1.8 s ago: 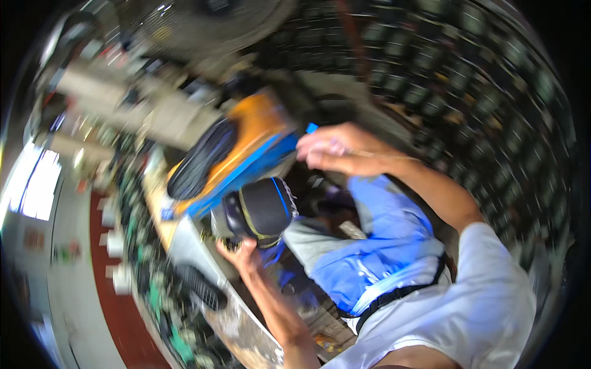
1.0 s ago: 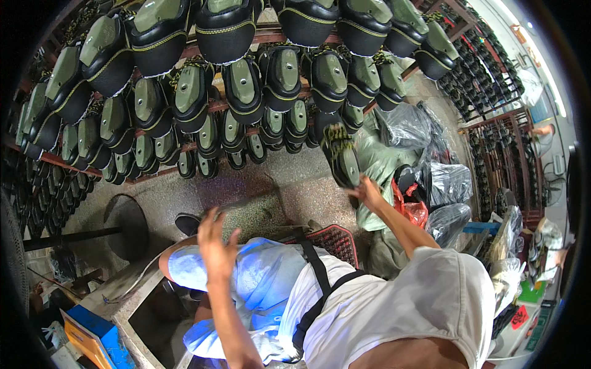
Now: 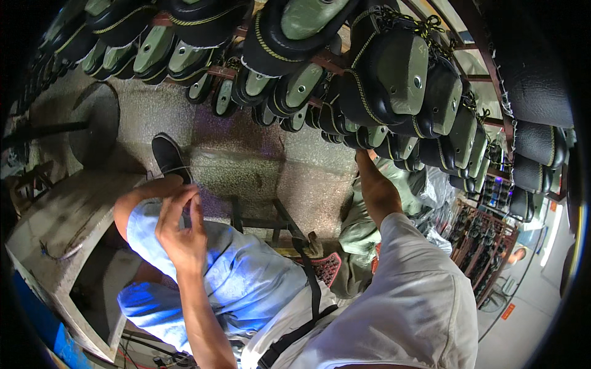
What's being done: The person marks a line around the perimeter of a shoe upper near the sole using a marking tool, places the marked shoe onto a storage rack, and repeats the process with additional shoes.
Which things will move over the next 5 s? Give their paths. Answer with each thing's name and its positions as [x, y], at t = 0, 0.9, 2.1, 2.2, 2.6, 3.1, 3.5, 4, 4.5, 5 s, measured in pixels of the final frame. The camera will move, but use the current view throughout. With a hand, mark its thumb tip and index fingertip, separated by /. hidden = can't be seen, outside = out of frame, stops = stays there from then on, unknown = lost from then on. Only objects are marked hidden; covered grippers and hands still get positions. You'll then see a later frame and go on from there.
left hand: [194, 199]/[193, 191] [197, 292]/[139, 248] unknown
right hand: [358, 138]/[368, 146] [309, 263]/[307, 237] unknown

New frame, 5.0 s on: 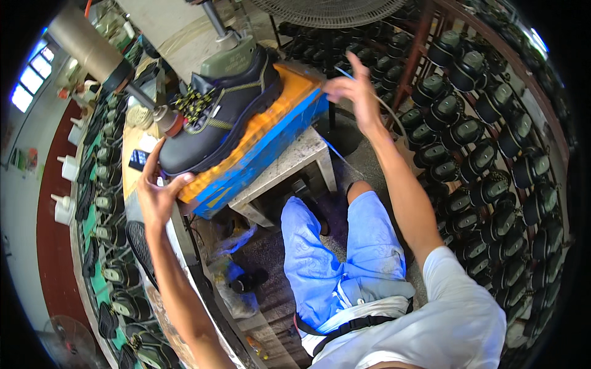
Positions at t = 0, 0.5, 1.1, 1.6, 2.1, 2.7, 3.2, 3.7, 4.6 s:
black shoe upper on green last: [220, 109] [248, 119] [248, 100] [231, 135] [219, 116] [224, 96] [227, 119] [228, 101] [236, 94]
blue-tipped marking pen with tube: [347, 77] [360, 128] [314, 158] [267, 190] [242, 151] [299, 124] [275, 160] [242, 145] [344, 101]
orange and blue turntable platform: [259, 138] [267, 156] [265, 141] [246, 178] [248, 148] [248, 143] [256, 158] [259, 138] [255, 136]
black rubber shoe sole: [235, 134] [259, 161] [245, 135] [244, 177] [230, 133] [232, 123] [242, 152] [242, 112] [249, 116]
left hand: [191, 176]/[163, 138] [311, 200]/[311, 179] [354, 179]/[346, 156] [246, 222]/[247, 217] [201, 180]/[164, 181] [190, 160]/[154, 145] [231, 213]/[231, 206] [177, 190]/[178, 177] [164, 157]/[167, 148]
right hand: [358, 67]/[337, 58] [372, 130]/[347, 123] [322, 169]/[309, 152] [280, 187]/[257, 184] [245, 153]/[233, 146] [304, 125]/[290, 117] [284, 159]/[260, 155] [244, 146]/[231, 140] [347, 104]/[334, 94]

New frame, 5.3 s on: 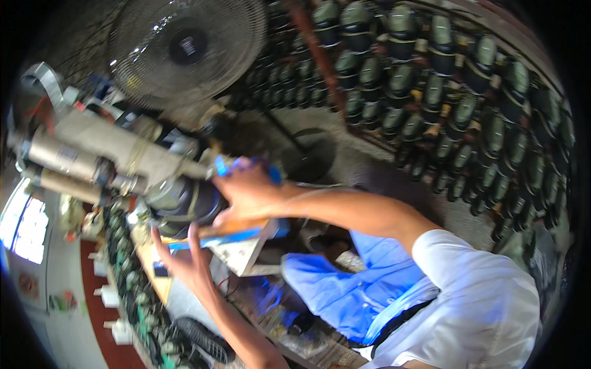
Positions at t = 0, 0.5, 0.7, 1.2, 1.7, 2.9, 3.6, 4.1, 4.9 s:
black shoe upper on green last: [185, 203] [140, 220] [146, 248] [374, 199] [477, 241] hidden hidden hidden hidden
black shoe upper on green last: hidden hidden hidden hidden hidden [457, 198] [428, 207] [268, 272] [181, 201]
blue-tipped marking pen with tube: [223, 169] [295, 169] [328, 170] [406, 174] hidden hidden hidden [302, 216] [211, 155]
black rubber shoe sole: [189, 228] [194, 209] [193, 200] [183, 218] [183, 218] [183, 218] [183, 218] [183, 218] [203, 220]
left hand: [192, 227]/[154, 230] [144, 244]/[132, 243] [142, 284]/[137, 259] [389, 215]/[379, 171] [237, 161]/[229, 156] [243, 165]/[231, 154] [358, 208]/[353, 179] [266, 301]/[205, 274] [187, 252]/[152, 227]
right hand: [223, 224]/[224, 184] [210, 213]/[200, 176] [208, 178]/[205, 151] [399, 219]/[397, 184] [484, 244]/[488, 251] [454, 194]/[462, 203] [447, 216]/[449, 215] [335, 251]/[295, 239] [221, 194]/[200, 171]

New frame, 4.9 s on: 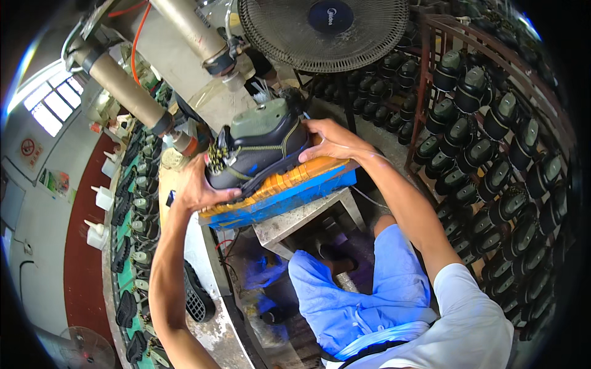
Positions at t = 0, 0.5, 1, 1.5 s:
black shoe upper on green last: [259, 146] [252, 148] [254, 150] [244, 155]
black rubber shoe sole: [268, 173] [265, 171] [266, 175] [257, 178]
left hand: [237, 194]/[213, 152] [234, 194]/[210, 153] [235, 171]/[216, 161] [199, 167]/[201, 159]

